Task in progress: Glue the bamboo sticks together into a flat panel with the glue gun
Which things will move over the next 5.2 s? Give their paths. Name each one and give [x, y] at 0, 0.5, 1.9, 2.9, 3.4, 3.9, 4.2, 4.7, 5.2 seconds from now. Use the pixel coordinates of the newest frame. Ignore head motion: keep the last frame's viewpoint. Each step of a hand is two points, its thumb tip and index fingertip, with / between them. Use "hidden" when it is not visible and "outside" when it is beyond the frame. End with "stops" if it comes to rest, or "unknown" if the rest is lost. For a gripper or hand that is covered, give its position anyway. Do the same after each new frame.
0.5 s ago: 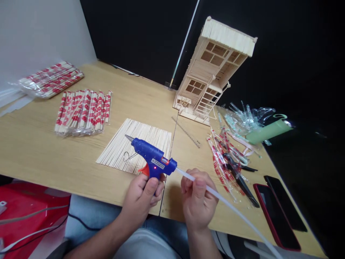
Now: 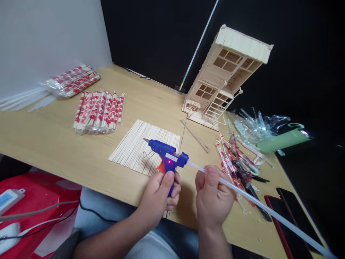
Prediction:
blue hot glue gun with glue stick: [169, 155] [171, 148] [165, 138] [173, 140] [172, 142] [175, 142] [176, 144] [176, 143] [178, 146]
left hand: [173, 168]/[176, 182] [171, 162]/[179, 176] [113, 158]/[113, 154] stops
right hand: [211, 167]/[204, 189] [169, 155]/[160, 168] [161, 143]/[165, 149] [168, 144]/[170, 148] [169, 146]/[171, 154] [170, 147]/[171, 148] [170, 150]/[175, 157] [172, 146]/[178, 160] [173, 149]/[182, 162]

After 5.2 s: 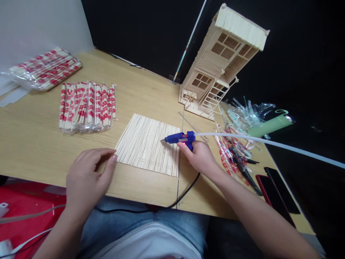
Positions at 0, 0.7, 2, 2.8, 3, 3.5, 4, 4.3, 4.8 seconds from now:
blue hot glue gun with glue stick: [182, 139] [185, 138] [185, 136] [187, 139] [188, 139] [194, 145] [190, 156] [194, 159] [194, 160]
left hand: [115, 157]/[114, 154] [116, 157]/[115, 154] [115, 157]/[114, 154] [115, 157]/[114, 154] [116, 157]/[115, 154] [129, 167]/[133, 167] [192, 173]/[196, 184] [202, 177]/[203, 191] [203, 176]/[203, 192]
right hand: [177, 143]/[187, 155] [180, 142]/[192, 154] [180, 140]/[190, 151] [184, 142]/[191, 153] [184, 143]/[189, 153] [194, 148]/[192, 167] [214, 171]/[197, 167] [250, 180]/[233, 188] [238, 173]/[230, 192]

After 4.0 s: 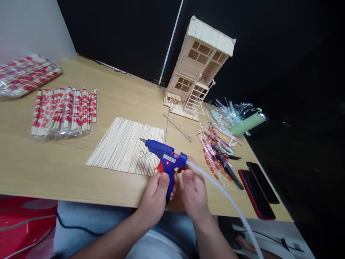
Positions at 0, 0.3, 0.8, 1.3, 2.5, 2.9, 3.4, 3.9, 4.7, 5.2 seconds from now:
blue hot glue gun with glue stick: [167, 156] [170, 158] [170, 159] [177, 155] [167, 143] [169, 143] [172, 144] [175, 144] [176, 144] [179, 144]
left hand: [166, 172]/[174, 183] [174, 174]/[179, 189] [175, 174]/[180, 190] [177, 167]/[185, 181] [96, 163]/[96, 164] stops
right hand: [185, 167]/[172, 165] [214, 173]/[203, 182] [207, 168]/[202, 187] [175, 162]/[164, 170] [165, 143]/[166, 161] [166, 144]/[171, 161] [171, 145]/[170, 161] [172, 147]/[177, 163] [174, 146]/[178, 161] [177, 146]/[180, 160]

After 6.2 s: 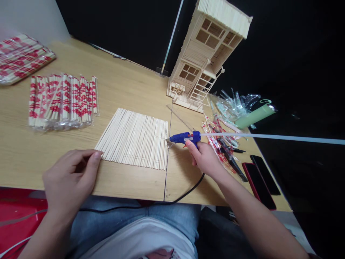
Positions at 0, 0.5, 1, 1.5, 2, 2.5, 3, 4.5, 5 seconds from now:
blue hot glue gun with glue stick: [187, 138] [188, 139] [189, 140] [161, 128] [124, 119] [123, 119] [126, 119] [142, 125] [144, 124]
left hand: [100, 155]/[99, 155] [99, 155]/[98, 155] [99, 155]/[98, 155] [97, 157]/[99, 159] [92, 159]/[96, 163] [107, 156]/[104, 149] stops
right hand: [185, 141]/[189, 156] [187, 141]/[187, 154] [187, 143]/[189, 156] [159, 129]/[158, 149] [123, 120]/[131, 137] [123, 120]/[130, 137] [125, 122]/[134, 137] [142, 128]/[148, 140] [143, 128]/[151, 139]

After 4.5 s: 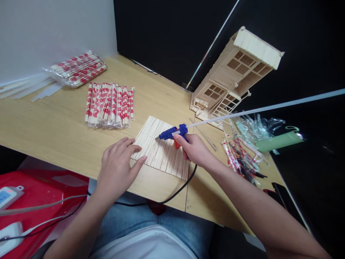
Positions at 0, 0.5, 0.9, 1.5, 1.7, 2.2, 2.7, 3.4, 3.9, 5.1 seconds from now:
blue hot glue gun with glue stick: [175, 133] [176, 133] [181, 136] [182, 137] [184, 138] [187, 139] [190, 140] [192, 143] [199, 147] [206, 148]
right hand: [174, 136]/[178, 148] [175, 136]/[181, 148] [180, 139]/[184, 151] [181, 138]/[186, 152] [183, 140]/[188, 153] [187, 141]/[188, 156] [188, 143]/[194, 157] [191, 144]/[196, 159] [198, 147]/[201, 163] [205, 149]/[203, 165]

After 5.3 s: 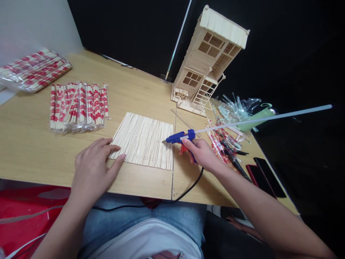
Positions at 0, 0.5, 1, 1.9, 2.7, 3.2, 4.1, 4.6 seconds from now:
blue hot glue gun with glue stick: [182, 137] [184, 139] [186, 140] [189, 141] [192, 141] [193, 143] [194, 145] [242, 146]
right hand: [182, 138]/[181, 153] [182, 140]/[189, 155] [185, 141]/[185, 156] [187, 144]/[193, 157] [190, 143]/[194, 158] [192, 145]/[196, 160] [192, 148]/[198, 162] [247, 148]/[227, 159]

